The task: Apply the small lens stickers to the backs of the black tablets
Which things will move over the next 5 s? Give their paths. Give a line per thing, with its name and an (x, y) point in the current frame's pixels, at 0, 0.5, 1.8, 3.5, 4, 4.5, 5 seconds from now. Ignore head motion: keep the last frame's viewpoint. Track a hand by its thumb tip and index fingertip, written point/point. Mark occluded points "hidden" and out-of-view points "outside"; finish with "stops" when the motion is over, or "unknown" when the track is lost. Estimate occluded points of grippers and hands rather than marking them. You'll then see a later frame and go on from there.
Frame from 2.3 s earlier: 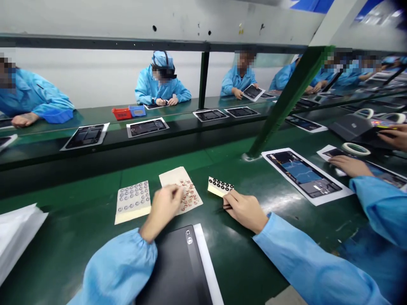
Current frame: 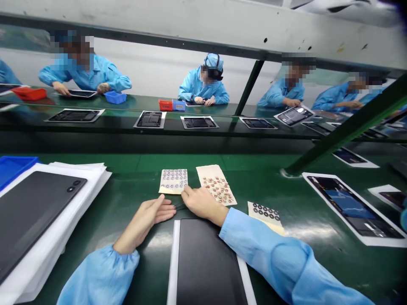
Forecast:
black tablet on white foam sheet: (207, 267) (207, 267) (207, 267) (205, 262) (210, 267) (214, 268) (220, 261)
white sheet of lens stickers: (174, 180) (174, 196) (167, 196) stops
black tweezers: (181, 206) (188, 197) (231, 244) hidden (248, 227) (243, 226) (241, 220)
left hand: (167, 195)/(171, 203) (179, 207)/(180, 197) (192, 222)/(182, 220) (180, 232)/(182, 235) (185, 216)/(181, 225) (193, 225)/(185, 213) (191, 224)/(184, 214)
right hand: (185, 198)/(185, 199) (181, 200)/(181, 199) (231, 232)/(225, 223) unknown

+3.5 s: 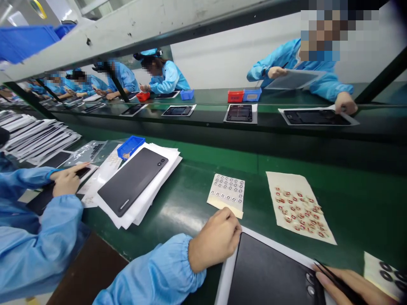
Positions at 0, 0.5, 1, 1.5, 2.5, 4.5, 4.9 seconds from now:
black tablet on white foam sheet: (273, 284) (286, 294) (300, 303) outside outside hidden hidden
black tweezers: hidden (364, 286) (349, 277) (348, 267) (365, 292) (349, 302) (323, 297)
left hand: (240, 231)/(241, 236) (250, 218)/(242, 225) (260, 234)/(246, 215) (257, 231)/(244, 214) (258, 229)/(243, 213) unknown

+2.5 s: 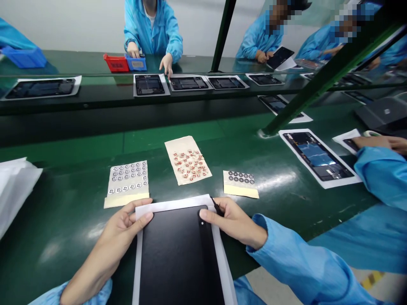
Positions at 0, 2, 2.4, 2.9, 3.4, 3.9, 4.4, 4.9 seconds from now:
black tablet on white foam sheet: (178, 261) (353, 157) (353, 157) (353, 157) (353, 157) (353, 157) hidden hidden
small sheet of black ring stickers: (240, 184) (240, 184) (240, 184) (240, 184) (240, 184) (240, 184) (240, 184) (227, 185)
black tweezers: (217, 207) (215, 217) (205, 225) (203, 214) (203, 212) (202, 210) (235, 204) (241, 208)
right hand: (198, 217)/(204, 220) (218, 221)/(211, 216) (208, 227)/(208, 224) (205, 217)/(207, 216) (209, 217)/(206, 211) (210, 218)/(207, 208) (252, 197)/(244, 194) (240, 198)/(231, 196)

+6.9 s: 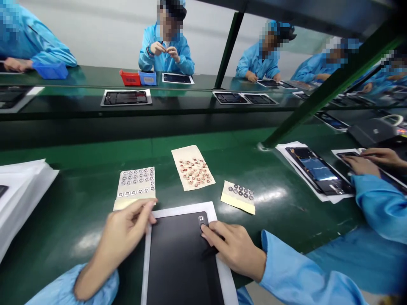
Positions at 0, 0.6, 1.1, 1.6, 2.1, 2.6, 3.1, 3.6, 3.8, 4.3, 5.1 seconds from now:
white sheet of lens stickers: (136, 187) (136, 187) (134, 192) (133, 193) (127, 192) stops
black tweezers: (210, 252) (146, 218) (159, 201) (173, 179) (210, 220) (209, 241) (208, 238) (210, 241) (215, 237) (202, 246) (221, 210)
left hand: (152, 206)/(152, 204) (117, 201)/(107, 197) (143, 205)/(146, 195) (142, 208)/(147, 197) (164, 213)/(158, 227) (170, 213)/(162, 227) (170, 214)/(162, 227) (169, 214)/(163, 226) (169, 215)/(162, 227) (170, 216)/(165, 217) (173, 209)/(171, 212)
right hand: (211, 236)/(203, 228) (153, 207)/(154, 205) (154, 205)/(148, 206) (165, 183)/(165, 191) (206, 216)/(213, 222) (215, 229)/(203, 219) (207, 227)/(201, 213) (208, 228)/(202, 215) (209, 226)/(203, 211) (199, 228)/(200, 217) (203, 213)/(207, 222)

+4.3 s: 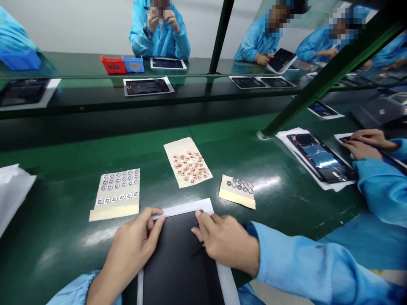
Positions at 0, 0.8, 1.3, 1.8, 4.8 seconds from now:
black tablet on white foam sheet: (179, 263) (181, 265) (181, 265) (178, 268) (319, 154)
black tweezers: (199, 249) (218, 211) (218, 213) (218, 220) hidden
left hand: (164, 219)/(160, 219) (166, 211)/(165, 214) (166, 214)/(165, 218) (164, 217)/(165, 221) (219, 237)/(225, 234)
right hand: (195, 230)/(197, 217) (199, 215)/(205, 224) (198, 221)/(204, 227) (197, 231)/(200, 232) (329, 183)/(331, 183)

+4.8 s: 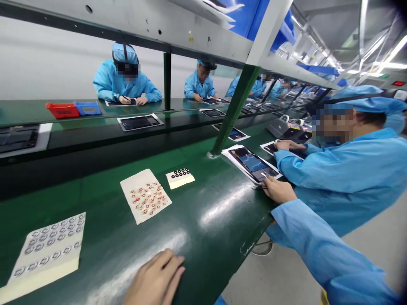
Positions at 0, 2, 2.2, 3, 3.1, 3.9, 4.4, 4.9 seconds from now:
small sheet of black ring stickers: (180, 177) (180, 177) (180, 177) (180, 177) (180, 177) (180, 177) (180, 177) (186, 196)
black tweezers: hidden (180, 257) (173, 261) (167, 254) (166, 247) (167, 248) (184, 192) (194, 217)
right hand: (263, 185)/(266, 184) (183, 257)/(182, 255) (175, 265)/(176, 260) (169, 253)/(174, 251) (170, 248)/(173, 249) (173, 254)/(170, 245) (191, 187)/(188, 184) (194, 210)/(195, 211)

